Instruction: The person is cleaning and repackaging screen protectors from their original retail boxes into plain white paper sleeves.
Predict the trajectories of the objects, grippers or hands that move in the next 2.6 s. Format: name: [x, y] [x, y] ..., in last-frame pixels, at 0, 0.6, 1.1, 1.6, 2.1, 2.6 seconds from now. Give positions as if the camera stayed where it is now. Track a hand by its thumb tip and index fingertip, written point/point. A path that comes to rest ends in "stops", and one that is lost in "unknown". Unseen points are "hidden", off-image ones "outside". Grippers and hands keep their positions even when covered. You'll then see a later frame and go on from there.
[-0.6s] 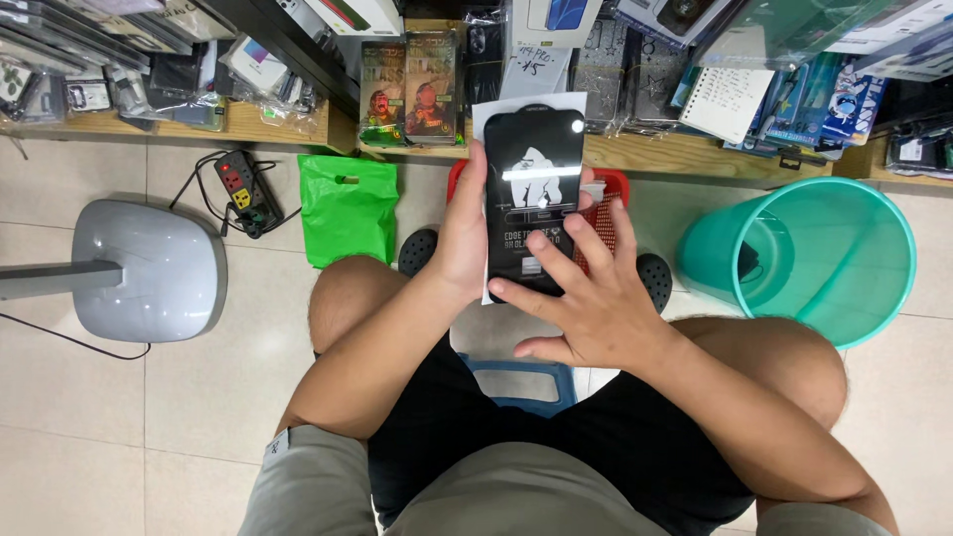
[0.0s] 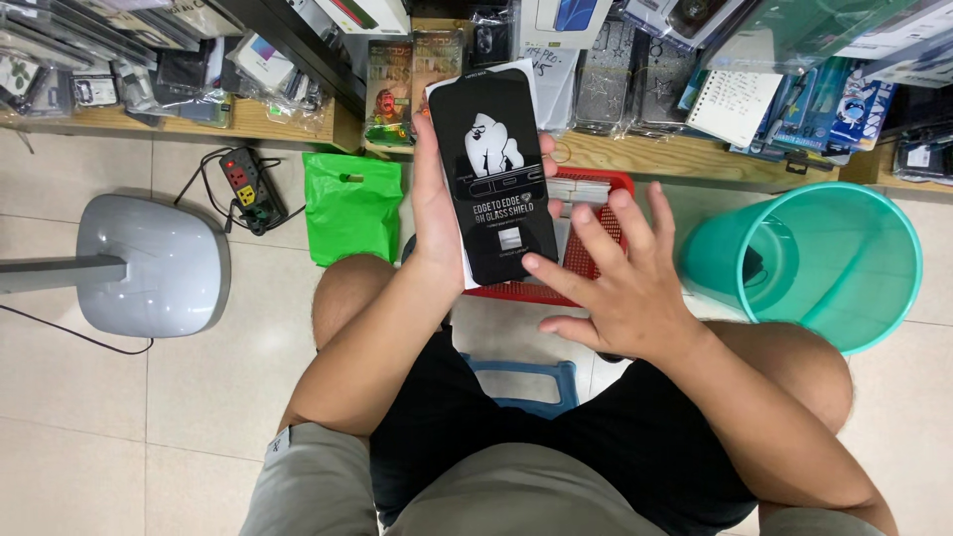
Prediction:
black screen protector with white paper sleeve: [493, 176] [562, 234] [549, 218] [527, 197] [466, 150] [553, 197]
left hand: [418, 123]/[531, 121] [508, 163]/[612, 195] [511, 139]/[576, 152] [472, 130]/[560, 137] [383, 114]/[475, 75] [547, 175]/[554, 135]
right hand: [541, 334]/[528, 262] [637, 270]/[648, 168] [613, 276]/[598, 174] [607, 279]/[575, 197] [586, 292]/[554, 230] [542, 272]/[608, 164]

